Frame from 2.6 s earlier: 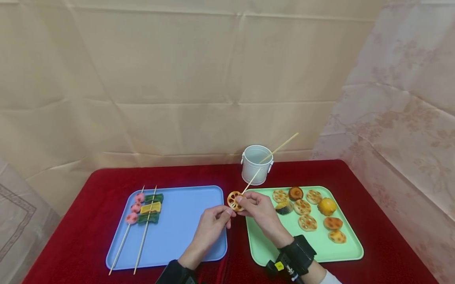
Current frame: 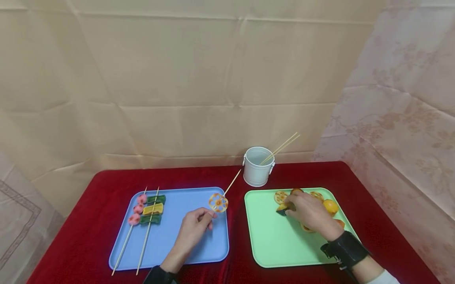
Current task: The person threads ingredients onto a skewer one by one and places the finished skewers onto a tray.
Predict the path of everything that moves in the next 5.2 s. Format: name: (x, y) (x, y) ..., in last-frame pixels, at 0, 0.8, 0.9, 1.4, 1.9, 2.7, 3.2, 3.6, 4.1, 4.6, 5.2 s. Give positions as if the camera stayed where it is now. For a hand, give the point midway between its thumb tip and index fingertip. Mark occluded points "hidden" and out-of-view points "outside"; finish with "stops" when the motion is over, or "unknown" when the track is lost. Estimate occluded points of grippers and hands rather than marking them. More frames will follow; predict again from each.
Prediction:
bamboo skewer: (220, 200) (219, 201) (219, 201) (221, 200) (224, 202) (229, 206) (232, 210) (232, 210) (232, 209) (235, 208) (234, 206)
lotus root slice: (218, 203) (217, 203) (217, 203) (218, 202) (222, 204) (227, 210) (229, 213) (229, 213) (230, 212) (233, 209) (233, 207)
green-skinned pumpkin wedge: (283, 209) (283, 210) (283, 210) (281, 204) (273, 191) (261, 181) (259, 177) (257, 176) (254, 179) (250, 183) (246, 187)
left hand: (215, 215) (213, 215) (213, 215) (215, 215) (218, 216) (223, 221) (224, 224) (224, 225) (225, 224) stops
right hand: (286, 210) (286, 211) (286, 211) (283, 205) (275, 193) (264, 181) (263, 176) (262, 176) (258, 178) (254, 183) (249, 187)

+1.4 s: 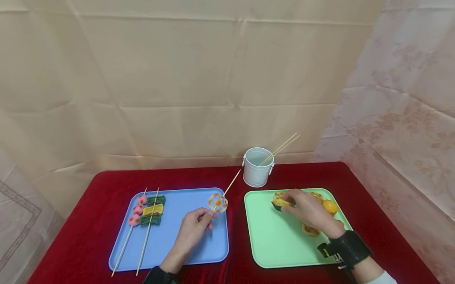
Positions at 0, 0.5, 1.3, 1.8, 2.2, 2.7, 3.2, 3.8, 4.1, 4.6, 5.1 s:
bamboo skewer: (220, 200) (223, 203) (228, 207) (231, 210) (231, 211) (232, 210) (234, 208) stops
lotus root slice: (218, 203) (221, 205) (226, 210) (228, 213) (229, 214) (230, 212) (233, 210) stops
green-skinned pumpkin wedge: (280, 204) (272, 192) (260, 182) (259, 177) (256, 177) (254, 179) (250, 184) (245, 188) (241, 191) (239, 193) (239, 194)
left hand: (215, 215) (218, 217) (223, 221) (224, 225) (224, 226) (225, 224) (228, 221) stops
right hand: (283, 205) (274, 193) (264, 182) (263, 177) (261, 176) (257, 179) (253, 184) (248, 188) (244, 192) stops

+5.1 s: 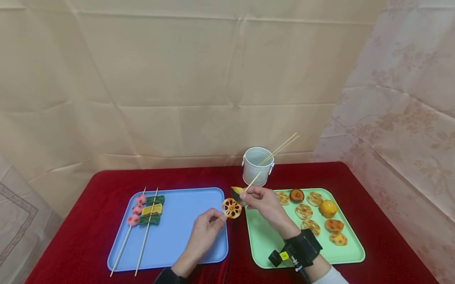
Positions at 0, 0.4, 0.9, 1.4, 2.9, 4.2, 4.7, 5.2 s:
bamboo skewer: (232, 206) (232, 205) (227, 203) (224, 202) (220, 201) (225, 202) (227, 205) (230, 209)
lotus root slice: (232, 207) (230, 207) (225, 206) (221, 205) (217, 204) (222, 205) (225, 209) (227, 212)
green-skinned pumpkin wedge: (238, 194) (240, 193) (234, 193) (230, 192) (227, 191) (232, 192) (235, 196) (238, 201)
lotus root slice: (283, 198) (283, 198) (283, 198) (283, 198) (281, 200) (272, 192) (267, 183) (266, 173)
left hand: (227, 218) (226, 218) (221, 217) (218, 216) (214, 215) (219, 216) (221, 219) (222, 222)
right hand: (241, 194) (246, 188) (267, 183) (278, 186) (280, 198) (271, 188) (267, 177) (268, 169)

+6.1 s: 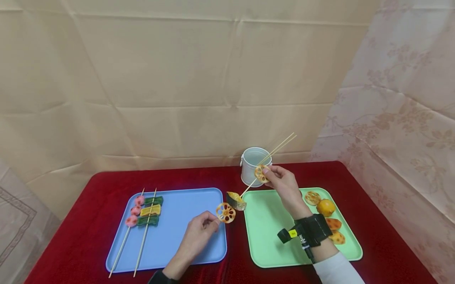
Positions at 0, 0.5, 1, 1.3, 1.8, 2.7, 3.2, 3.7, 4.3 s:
bamboo skewer: (229, 209) (229, 210) (228, 210) (229, 210) (229, 210) (229, 208) (228, 209) (219, 209) (193, 212)
lotus root slice: (225, 213) (225, 213) (226, 213) (226, 213) (226, 212) (226, 210) (225, 211) (216, 212) (192, 214)
green-skinned pumpkin wedge: (236, 200) (236, 201) (236, 201) (237, 201) (237, 200) (236, 198) (235, 200) (226, 200) (196, 199)
lotus root slice: (262, 174) (260, 176) (258, 179) (255, 182) (248, 189) (245, 189) (243, 190) (233, 188) (201, 186)
left hand: (220, 222) (221, 222) (220, 222) (221, 222) (222, 221) (220, 220) (220, 221) (212, 223) (191, 228)
right hand: (265, 169) (262, 172) (260, 174) (258, 178) (251, 186) (247, 188) (245, 187) (247, 186) (251, 185)

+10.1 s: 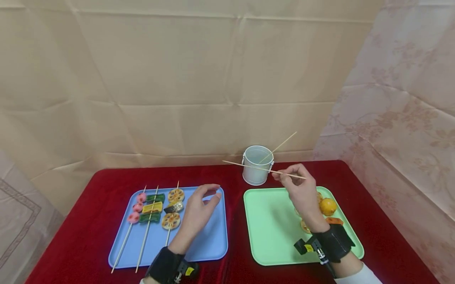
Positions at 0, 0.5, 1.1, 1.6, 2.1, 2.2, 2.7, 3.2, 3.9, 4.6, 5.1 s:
bamboo skewer: (264, 170) (238, 181) (226, 188) (211, 183) (216, 182) (215, 182) (216, 188) (216, 192) (217, 194) (220, 198) (223, 202)
brown mushroom cap: hidden (295, 194) (295, 194) (295, 194) (295, 194) (295, 194) (295, 194) (295, 194) (295, 193) (284, 182) (266, 176)
left hand: (220, 190) (228, 191) (232, 189) (224, 187) (222, 188) (220, 188) (217, 194) (215, 199) (216, 203) (219, 206) (221, 210)
right hand: (282, 173) (257, 190) (247, 197) (242, 203) (244, 204) (250, 200) (283, 182) (300, 186) (298, 192) (281, 178) (268, 171)

